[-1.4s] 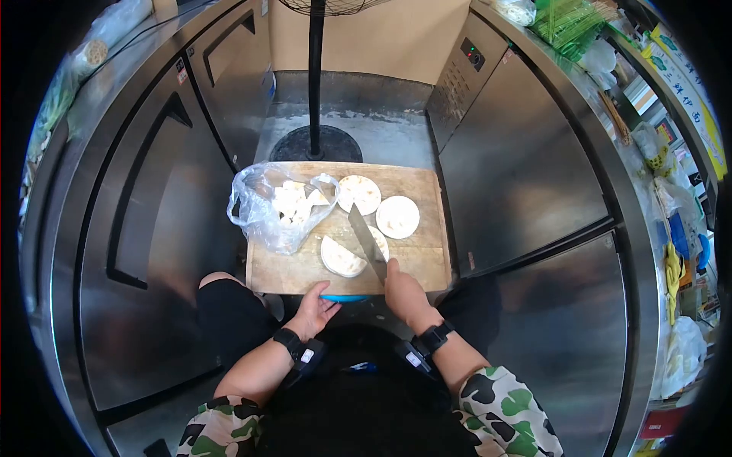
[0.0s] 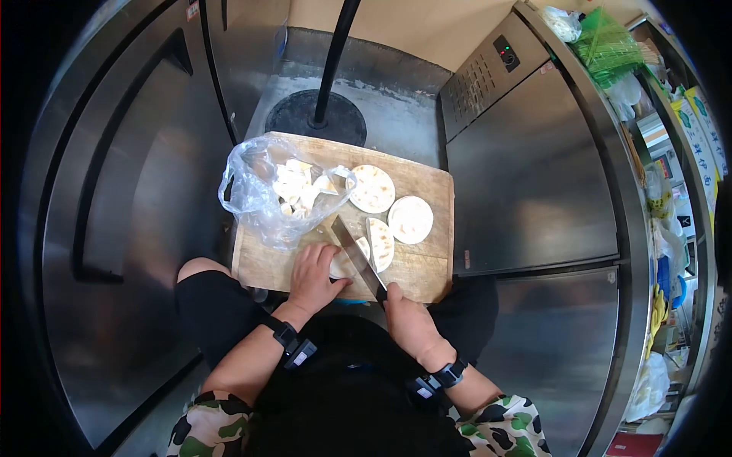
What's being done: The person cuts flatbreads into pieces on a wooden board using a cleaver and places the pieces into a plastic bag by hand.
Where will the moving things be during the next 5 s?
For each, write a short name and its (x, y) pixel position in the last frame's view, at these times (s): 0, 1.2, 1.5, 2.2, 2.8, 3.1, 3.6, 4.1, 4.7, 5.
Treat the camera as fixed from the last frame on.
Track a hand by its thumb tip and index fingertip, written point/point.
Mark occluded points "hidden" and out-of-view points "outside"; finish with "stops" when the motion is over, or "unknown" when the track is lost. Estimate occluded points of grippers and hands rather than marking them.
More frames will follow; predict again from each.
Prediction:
steel cleaver: (358, 258) (365, 253) (358, 267) (339, 247) (438, 284) (456, 279) (449, 277) (443, 276) (440, 274) (449, 279)
clear plastic bag: (280, 191) (280, 191) (280, 191) (280, 191) (280, 191) (280, 191) (286, 182) (289, 192) (296, 194) (303, 197)
cut flatbread piece: (347, 262) (343, 271) (341, 274) (344, 272) (357, 259) (347, 219) hidden hidden hidden hidden
left hand: (347, 280)/(338, 252) (340, 276)/(328, 260) (337, 272)/(332, 263) (338, 274)/(331, 264) (362, 274)/(365, 249) (358, 225)/(353, 202) (322, 229)/(315, 224) (331, 174)/(344, 164) (331, 175)/(348, 165) (344, 187)/(358, 168)
right hand: (387, 305)/(393, 298) (387, 306)/(394, 298) (383, 316)/(392, 307) (360, 292)/(367, 285) (447, 327)/(451, 317) (453, 318)/(455, 310) (450, 318)/(451, 311) (445, 317)/(447, 309) (443, 316)/(444, 308) (448, 318)/(450, 313)

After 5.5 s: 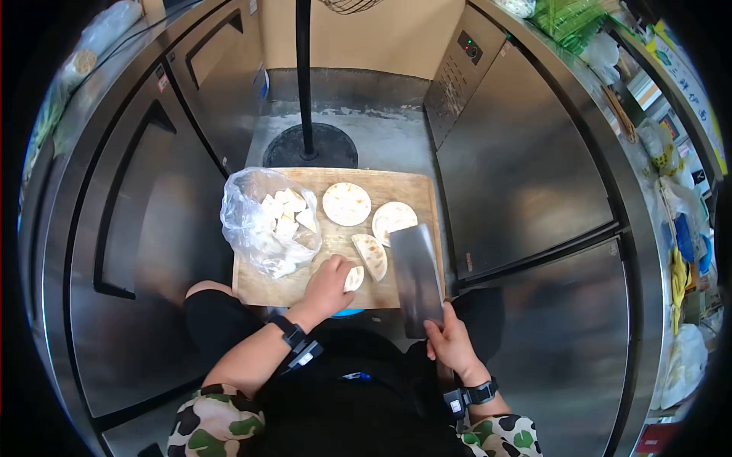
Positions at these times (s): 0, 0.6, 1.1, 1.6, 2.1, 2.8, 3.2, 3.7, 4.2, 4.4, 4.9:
steel cleaver: (417, 280) (356, 277) (349, 273) (358, 263) (460, 283) (446, 275) (436, 276) (369, 266) (356, 258) (353, 245) (358, 270)
cut flatbread piece: (352, 278) (344, 284) (345, 282) (342, 288) (315, 229) hidden hidden hidden hidden hidden hidden
cut flatbread piece: (372, 256) (372, 256) (372, 256) (372, 256) (372, 256) (372, 256) (366, 264) (357, 268) (358, 268) (354, 273) (344, 281)
left hand: (354, 295)/(353, 266) (344, 294)/(337, 275) (345, 292)/(339, 274) (348, 299)/(337, 277) (326, 237)/(313, 219) (342, 276)/(335, 253) (354, 286)/(361, 260) (351, 288)/(345, 265) (352, 285)/(346, 265) (353, 288)/(345, 268) (347, 292)/(337, 274)
right hand: (426, 324)/(428, 313) (385, 319)/(391, 313) (381, 314)/(381, 306) (383, 305)/(390, 294) (459, 324)/(463, 316) (446, 315)/(450, 308) (439, 317)/(443, 311) (396, 312)/(403, 303) (387, 302)/(386, 290) (376, 289)/(381, 278) (383, 314)/(391, 306)

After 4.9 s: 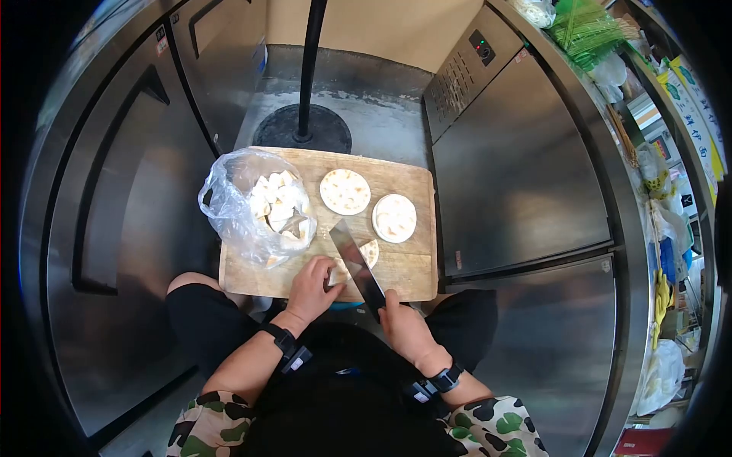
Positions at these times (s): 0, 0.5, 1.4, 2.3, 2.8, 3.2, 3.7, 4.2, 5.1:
steel cleaver: (357, 264) (349, 264) (445, 272) (381, 257) (364, 258) (350, 244) (430, 261) (456, 271) (433, 266)
cut flatbread piece: (339, 273) (338, 273) (333, 258) hidden hidden hidden hidden hidden hidden
cut flatbread piece: (369, 254) (369, 254) (369, 254) (354, 260) (354, 262) (356, 264) (366, 259) (270, 171) hidden
round toasted flatbread: (344, 192) (344, 192) (344, 192) (344, 192) (344, 192) (344, 192) (344, 192) (344, 192) (353, 236)
left hand: (342, 286)/(334, 266) (342, 283)/(333, 264) (341, 263)/(332, 248) (356, 276)/(351, 250) (353, 269)/(348, 251) (353, 271)/(346, 256) (371, 270)/(366, 249) (280, 178)/(262, 167) (351, 258)/(349, 229)
right hand: (381, 311)/(390, 303) (373, 311)/(381, 301) (442, 317)/(450, 307) (402, 303)/(412, 296) (391, 304)/(399, 295) (382, 292)/(380, 279) (438, 311)/(446, 300) (453, 313)/(458, 306) (437, 308)/(441, 300)

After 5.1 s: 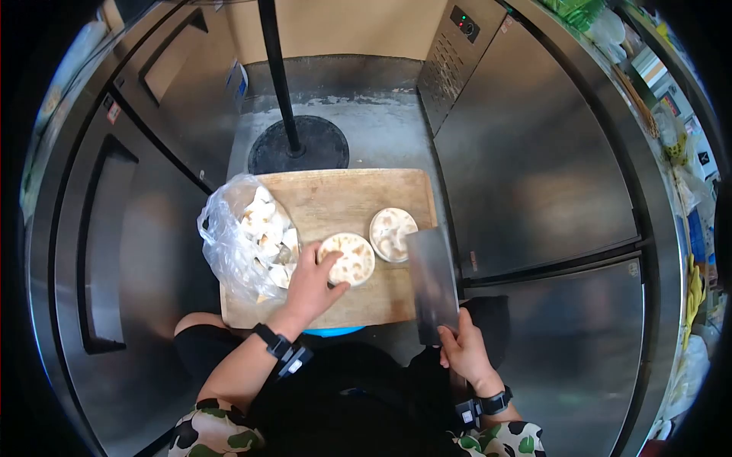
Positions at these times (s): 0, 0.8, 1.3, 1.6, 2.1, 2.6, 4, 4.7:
steel cleaver: (432, 284) (358, 276) (345, 258) (346, 261) (337, 247) (399, 234) (458, 253) (347, 293)
round toasted flatbread: (345, 259) (347, 273) (348, 270) (351, 277) (355, 273) (336, 276) (343, 295) (328, 296)
left hand: (344, 284)/(338, 254) (342, 284)/(331, 259) (344, 278)/(333, 258) (346, 284)/(334, 263) (350, 283)/(338, 261) (329, 308)/(318, 297) (322, 297)/(342, 276) (334, 311)/(319, 284)
right hand: (439, 331)/(444, 321) (383, 324)/(392, 315) (371, 303)/(377, 297) (377, 308)/(376, 296) (366, 294)/(366, 282) (407, 282)/(411, 267) (448, 295)/(447, 290) (375, 340)/(382, 335)

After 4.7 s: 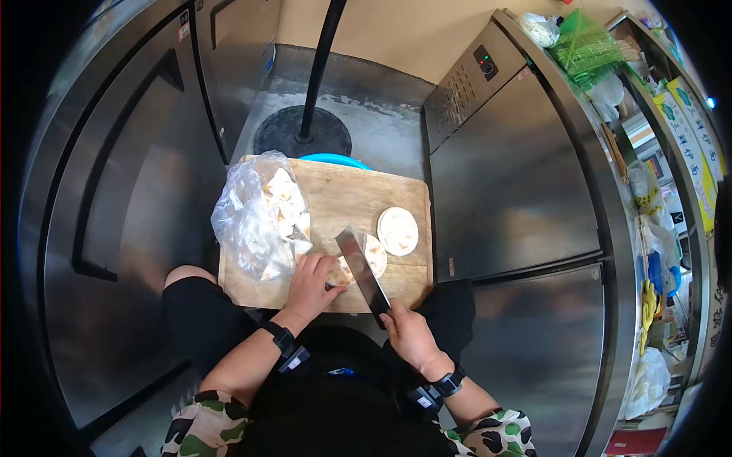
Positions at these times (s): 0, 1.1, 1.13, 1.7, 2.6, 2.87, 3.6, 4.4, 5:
steel cleaver: (363, 271) (359, 269) (359, 270) (353, 269) (351, 260) (349, 272) (338, 261) (454, 290) (440, 279)
round toasted flatbread: (342, 272) (338, 262) (338, 262) (342, 259) (334, 279) (332, 279) (330, 276) (346, 268) (286, 195)
left hand: (341, 289)/(335, 260) (341, 283)/(333, 254) (341, 283)/(333, 254) (347, 280)/(334, 256) (338, 291)/(328, 270) (339, 291)/(329, 271) (339, 287)/(331, 269) (358, 279)/(348, 261) (293, 203)/(283, 184)
right hand: (383, 316)/(389, 312) (379, 314)/(385, 308) (379, 314)/(385, 308) (375, 310)/(381, 306) (372, 307)/(381, 299) (368, 316)/(376, 310) (355, 306)/(363, 296) (450, 321)/(451, 309) (435, 317)/(436, 308)

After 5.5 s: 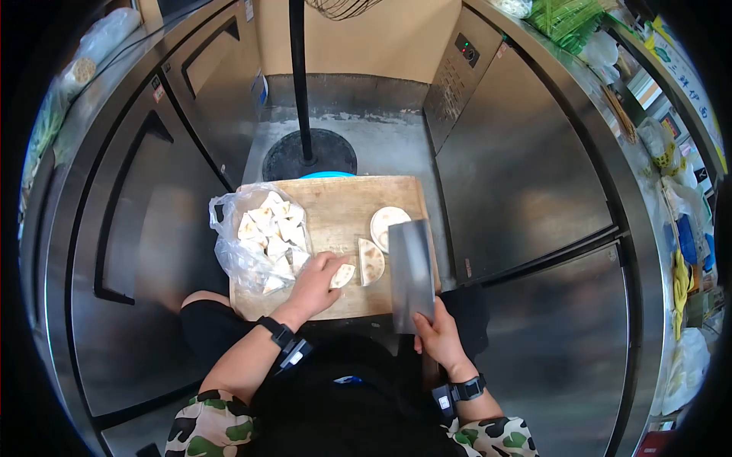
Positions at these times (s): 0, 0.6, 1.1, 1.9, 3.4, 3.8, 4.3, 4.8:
steel cleaver: (412, 276) (345, 271) (333, 253) (445, 278) (363, 266) (343, 233) (351, 267) (346, 274)
cut flatbread piece: (371, 262) (371, 262) (371, 262) (371, 262) (357, 272) (349, 275) (341, 285) (342, 286)
cut flatbread piece: (341, 275) (333, 280) (335, 281) (301, 220) hidden hidden hidden hidden
left hand: (340, 288)/(344, 259) (336, 288)/(329, 272) (337, 289)/(330, 274) (308, 228)/(298, 211) (353, 286)/(346, 264) (353, 287)/(341, 265) (346, 292)/(336, 276) (345, 293)/(336, 277)
right hand: (413, 316)/(416, 307) (369, 315)/(376, 305) (353, 293)/(356, 284) (439, 317)/(443, 308) (383, 308)/(391, 298) (362, 275)/(368, 265) (373, 313)/(381, 305) (370, 317)/(377, 310)

